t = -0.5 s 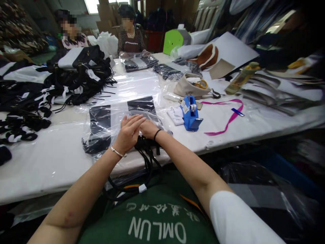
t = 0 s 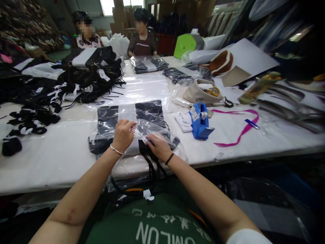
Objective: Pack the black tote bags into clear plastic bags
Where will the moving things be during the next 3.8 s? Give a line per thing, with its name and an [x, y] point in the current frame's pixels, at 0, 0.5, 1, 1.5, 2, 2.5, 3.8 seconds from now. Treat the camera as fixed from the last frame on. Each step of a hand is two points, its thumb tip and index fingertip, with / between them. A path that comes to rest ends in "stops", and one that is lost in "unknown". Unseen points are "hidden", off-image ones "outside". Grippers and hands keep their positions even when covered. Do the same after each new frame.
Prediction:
clear plastic bag: [131, 134] [130, 135] [133, 140] [133, 143] [136, 153] [133, 159] [132, 144]
left hand: [136, 126]/[137, 123] [138, 125]/[142, 123] [135, 153]/[140, 144] [108, 185]/[102, 171] [78, 209]/[89, 193] [92, 183]/[100, 172] [124, 179]/[129, 171]
right hand: [146, 142]/[145, 139] [142, 138]/[139, 132] [144, 142]/[141, 134] [156, 148]/[152, 138] [191, 178]/[183, 169] [182, 182]/[169, 170] [177, 176]/[175, 158]

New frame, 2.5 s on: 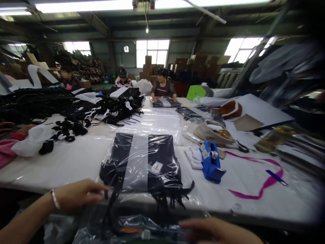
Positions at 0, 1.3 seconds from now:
clear plastic bag: [140, 182] [140, 166]
left hand: [101, 193]/[108, 185] [131, 196]/[135, 192]
right hand: [187, 216]/[175, 199] [184, 216]/[182, 192]

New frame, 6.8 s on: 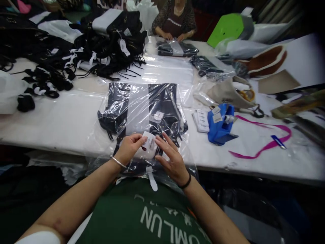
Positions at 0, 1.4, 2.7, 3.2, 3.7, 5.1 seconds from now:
white barcode sticker: [149, 144] [162, 148] [150, 112] [126, 90] [125, 95] [122, 96]
left hand: [150, 137]/[148, 143] [156, 148]/[158, 147] [141, 115]/[146, 119] [128, 107]/[126, 100] stops
right hand: [156, 153]/[154, 139] [163, 153]/[160, 152] [153, 110]/[153, 112] [127, 88]/[129, 92] [127, 93]/[127, 95] [123, 99]/[123, 96]

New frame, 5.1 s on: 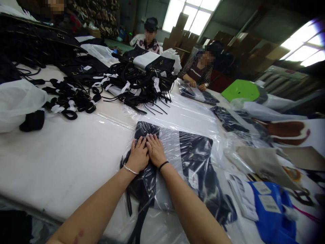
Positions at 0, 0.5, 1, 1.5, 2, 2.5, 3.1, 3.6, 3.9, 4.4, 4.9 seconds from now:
black tote bag with paper band: [172, 168] [172, 168] [172, 168] [172, 168] [172, 168] [174, 171] [172, 166] [172, 167] [171, 165] [167, 164] [162, 161]
clear plastic bag: [170, 186] [170, 186] [170, 186] [170, 186] [180, 213] [186, 215] [171, 182] [171, 187] [172, 192] [171, 188] [174, 192]
left hand: [150, 152]/[151, 145] [146, 149]/[148, 145] [158, 170]/[155, 157] [136, 190]/[139, 179] outside [150, 238]/[158, 219] [127, 193]/[131, 179] [129, 198]/[130, 193] [123, 201]/[123, 200] [137, 179]/[138, 166] [147, 170]/[147, 160]
right hand: [149, 142]/[148, 135] [154, 141]/[151, 135] [193, 174]/[196, 165] [195, 178]/[195, 168] outside [140, 185]/[138, 171] [133, 182]/[128, 169] [130, 180]/[130, 168] [133, 178]/[129, 168] [128, 187]/[126, 172] [128, 195]/[126, 177]

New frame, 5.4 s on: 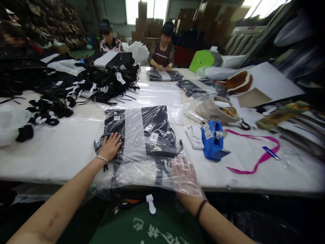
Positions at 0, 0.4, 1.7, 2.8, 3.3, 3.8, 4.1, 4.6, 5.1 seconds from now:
black tote bag with paper band: [136, 134] [136, 134] [138, 135] [134, 100] [149, 121] [146, 126] [144, 128] stops
clear plastic bag: [138, 150] [138, 152] [140, 149] [139, 110] [149, 133] [145, 139] [144, 147] [142, 138] [143, 140]
left hand: [120, 143]/[121, 135] [120, 143]/[121, 135] [109, 146]/[100, 144] [165, 110]/[163, 109] [159, 125]/[161, 125] [108, 150]/[106, 148] [107, 183]/[99, 158] [90, 175]/[92, 164] [87, 176]/[85, 166]
right hand: [177, 177]/[170, 162] [156, 169]/[150, 157] [133, 135]/[136, 127] unknown

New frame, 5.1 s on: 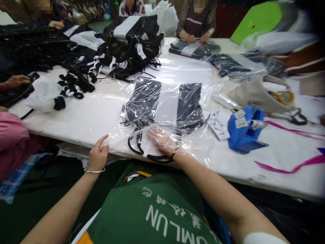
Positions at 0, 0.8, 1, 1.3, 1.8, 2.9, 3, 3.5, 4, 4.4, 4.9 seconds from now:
clear plastic bag: [164, 119] [165, 118] [162, 117] [163, 117] [161, 118] [163, 127] [162, 125] [168, 124] [163, 121] stops
left hand: [109, 143]/[107, 135] [105, 156]/[106, 147] [100, 153]/[101, 143] [97, 151]/[99, 142] [104, 151]/[103, 140] [112, 153]/[116, 148] [127, 142]/[130, 134] [166, 145]/[170, 135] [129, 160]/[136, 155] [109, 154]/[107, 155] [156, 133]/[156, 131]
right hand: [155, 140]/[147, 134] [164, 161]/[158, 151] [168, 152]/[162, 146] [171, 152]/[168, 143] [149, 154]/[147, 147] [216, 191]/[213, 196] [221, 180]/[219, 186] [235, 182]/[229, 187] [155, 133]/[157, 125] [137, 141]/[147, 125] [154, 134]/[150, 126]

